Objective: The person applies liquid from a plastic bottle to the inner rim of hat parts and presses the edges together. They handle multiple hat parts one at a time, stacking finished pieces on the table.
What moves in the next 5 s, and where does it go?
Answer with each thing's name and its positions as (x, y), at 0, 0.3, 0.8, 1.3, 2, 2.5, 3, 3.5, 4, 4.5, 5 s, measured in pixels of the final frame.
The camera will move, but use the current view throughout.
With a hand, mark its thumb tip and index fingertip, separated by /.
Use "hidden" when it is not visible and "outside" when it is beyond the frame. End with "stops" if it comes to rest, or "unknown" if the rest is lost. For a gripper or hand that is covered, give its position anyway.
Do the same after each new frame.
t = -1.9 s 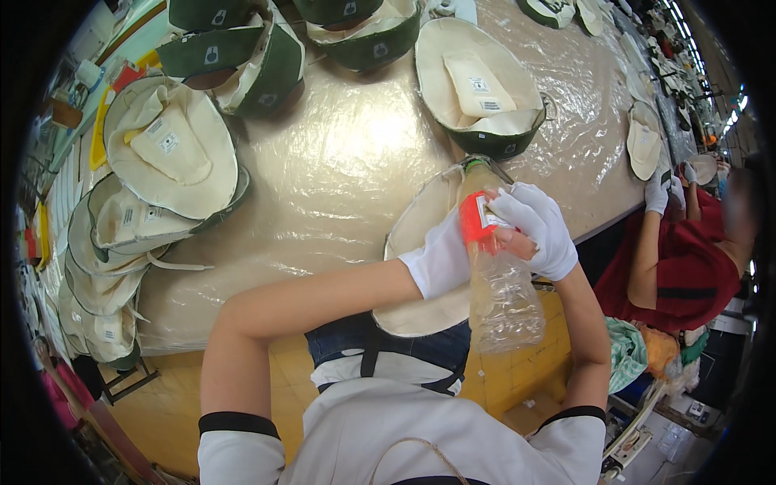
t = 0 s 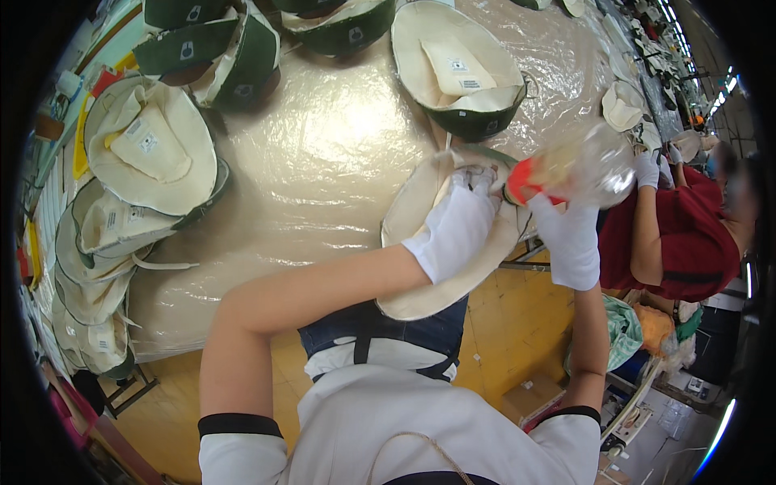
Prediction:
clear plastic bottle with red label: (564, 175) (535, 249) (504, 238) (486, 229) (590, 166) (592, 182) (589, 223) (565, 209) (577, 194) (533, 262) (503, 272)
left hand: (481, 209)/(484, 188) (498, 185)/(497, 173) (495, 189)/(498, 179) (494, 204)/(515, 193) (487, 207)/(488, 196) (505, 200)/(499, 198) (504, 202)/(516, 192) (511, 195)/(522, 187) (507, 197)/(526, 183) (507, 195)/(525, 177) (506, 197)/(513, 190)
right hand: (534, 192)/(549, 160) (524, 215)/(527, 194) (502, 234)/(513, 205) (505, 215)/(509, 188) (554, 191)/(585, 144) (552, 202)/(578, 161) (547, 237)/(562, 200) (529, 222)/(539, 191) (545, 222)/(561, 186) (524, 235)/(534, 214) (505, 259)/(518, 238)

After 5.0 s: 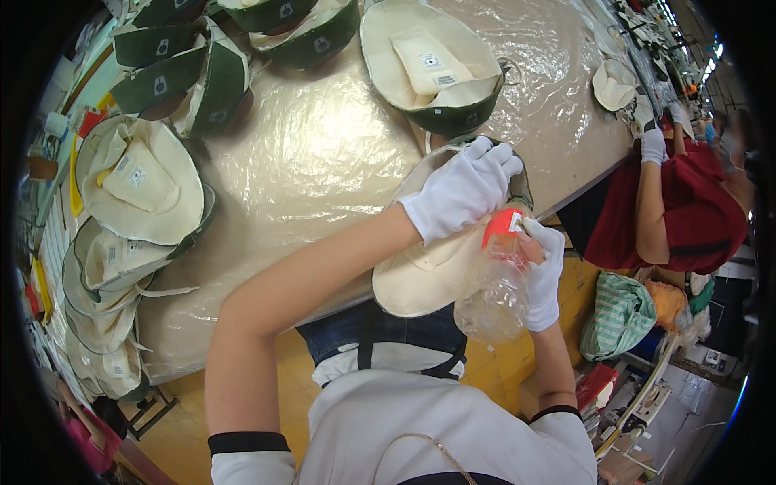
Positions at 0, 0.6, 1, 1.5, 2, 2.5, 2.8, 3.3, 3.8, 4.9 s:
clear plastic bottle with red label: (500, 267) (509, 255) (516, 239) (586, 180) (595, 166) (502, 188) (617, 204) (575, 159) (547, 140) (547, 140)
green and cream fabric shoe upper: (446, 228) (446, 229) (436, 234) (430, 230) (432, 234) (426, 242) (436, 233) (436, 235) (432, 234) (425, 236)
left hand: (496, 190)/(502, 182) (492, 196)/(495, 186) (470, 198)/(476, 187) (456, 215)/(451, 205) (463, 217)/(465, 210) (455, 212)/(445, 217) (456, 212)/(455, 204) (463, 214)/(458, 213) (464, 216)/(459, 214) (433, 197)/(431, 188)
right hand: (501, 253)/(511, 232) (506, 238)/(518, 221) (496, 234)/(508, 202) (590, 172)/(581, 163) (596, 166)/(586, 148) (496, 217)/(516, 184) (630, 210)/(611, 191) (566, 157)/(583, 151) (576, 147)/(594, 135) (465, 178)/(490, 145)

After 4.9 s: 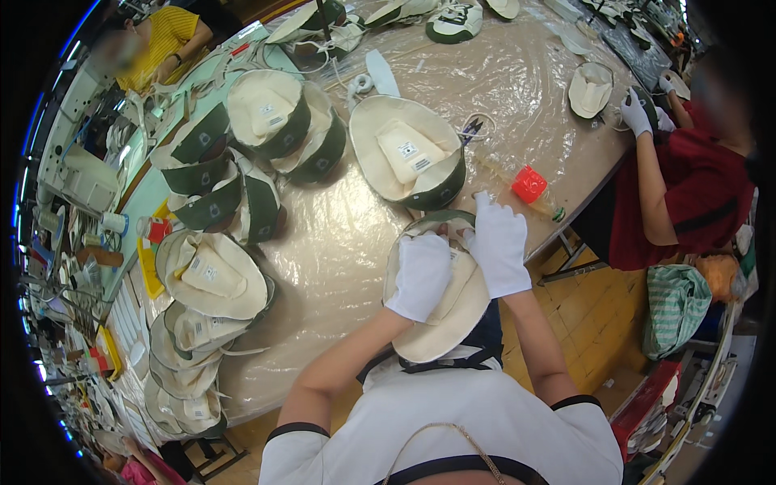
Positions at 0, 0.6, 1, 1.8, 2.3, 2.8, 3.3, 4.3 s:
green and cream fabric shoe upper: (440, 287) (435, 283) (433, 286) (392, 305) (394, 297) (375, 299) (368, 263) (345, 314)
green and cream fabric shoe upper: (407, 153) (407, 153) (407, 153) (407, 153) (412, 173) (456, 259) (450, 260) (350, 357)
left hand: (440, 255)/(438, 248) (428, 252)/(429, 246) (429, 259)/(434, 247) (423, 297)/(424, 288) (388, 259)/(382, 251) (374, 255)/(377, 252) (390, 214)/(385, 202) (390, 273)/(385, 275)
right hand: (466, 232)/(479, 199) (465, 240)/(471, 216) (464, 243)/(471, 224) (464, 277)/(476, 281) (462, 170)/(467, 178) (511, 206)/(499, 198) (491, 222)/(479, 204) (509, 175)/(487, 181)

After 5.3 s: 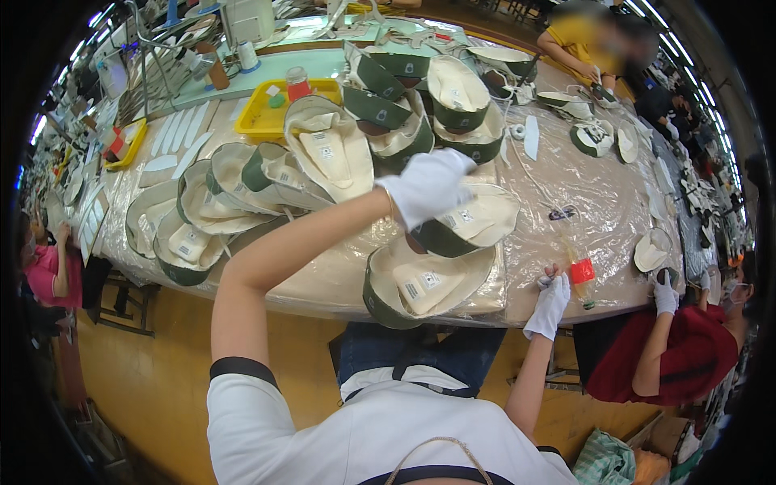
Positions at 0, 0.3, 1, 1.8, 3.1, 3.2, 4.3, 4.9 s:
green and cream fabric shoe upper: (463, 218) (460, 222) (466, 233) stops
left hand: (471, 194)/(468, 167) (448, 208)/(427, 192) (464, 208)/(454, 204) (420, 258)/(423, 252) (434, 296)/(432, 257) (434, 299)/(431, 260) (440, 292)/(429, 261) (431, 294)/(418, 265)
right hand: (558, 272)/(555, 264) (549, 263)/(537, 261) (486, 269)/(496, 247) (478, 251)/(489, 234) (445, 256)/(443, 247) (448, 257)/(445, 246) (460, 265)/(450, 262) (464, 271)/(453, 265)

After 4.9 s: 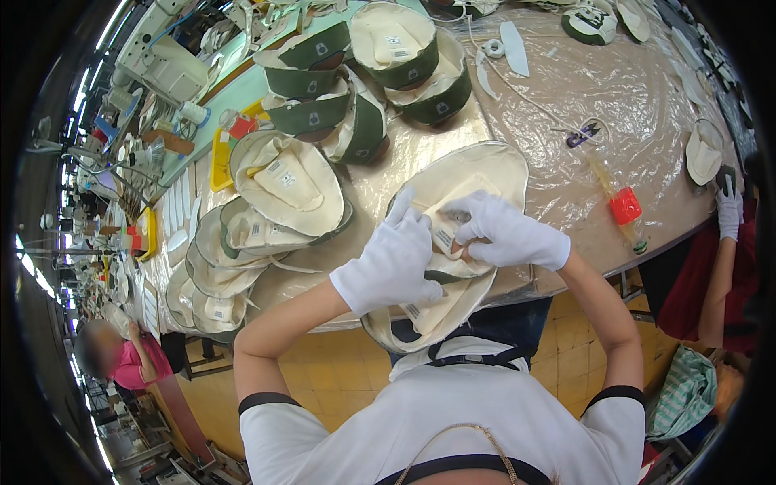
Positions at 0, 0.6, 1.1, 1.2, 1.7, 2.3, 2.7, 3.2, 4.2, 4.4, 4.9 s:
green and cream fabric shoe upper: (458, 210) (458, 217) (459, 219) (458, 217) (457, 219) (459, 223) (462, 227) (467, 231) (435, 246) (338, 255) (117, 255)
green and cream fabric shoe upper: (426, 304) (426, 304) (426, 304) (426, 304) (426, 304) (426, 304) (426, 304) (426, 304) (408, 331) (335, 364) (147, 307)
left hand: (437, 290)/(417, 259) (434, 285)/(417, 258) (431, 275)/(429, 258) (430, 276)/(434, 267) (429, 275)/(428, 271) (442, 206)/(426, 190) (450, 218)/(450, 215) (391, 186)/(402, 175) (360, 264)/(383, 254) (208, 320)/(257, 271) (223, 324)/(221, 329)
right hand: (471, 251)/(457, 248) (471, 268)/(457, 264) (472, 263)/(456, 257) (471, 261)/(456, 255) (471, 266)/(462, 264) (469, 273)/(467, 267) (473, 276)/(470, 271) (479, 285)/(475, 275) (437, 282)/(441, 249) (331, 289)/(329, 253) (134, 261)/(132, 250)

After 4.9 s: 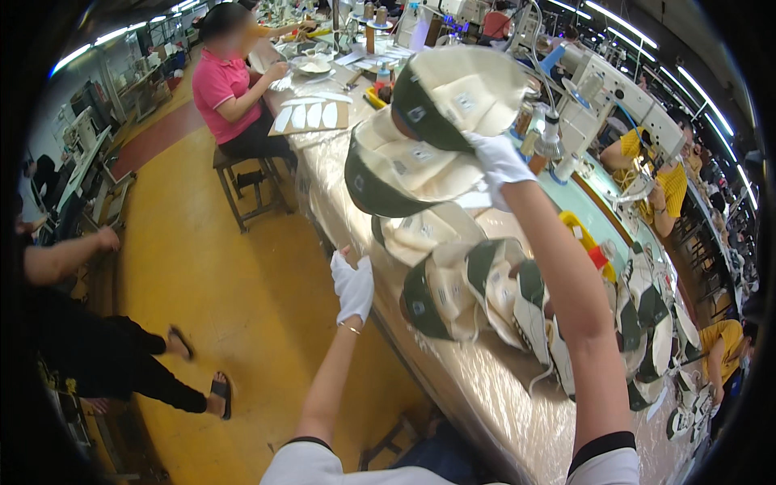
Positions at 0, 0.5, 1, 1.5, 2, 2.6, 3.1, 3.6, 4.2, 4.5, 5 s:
green and cream fabric shoe upper: (458, 97) (391, 129) (383, 138) (380, 136) (385, 139) stops
green and cream fabric shoe upper: (415, 161) (349, 148) (346, 160) stops
left hand: (362, 257)/(345, 248) (384, 253)/(354, 236) stops
right hand: (460, 131)/(461, 121) (389, 123)/(413, 122) (383, 135)/(419, 137) (371, 123)/(360, 119) (365, 147)/(363, 145) (368, 145)/(366, 144) (365, 146)/(365, 147) (361, 136)/(363, 139) (363, 129)/(364, 132) (368, 136)/(368, 135) (370, 144)/(374, 134)

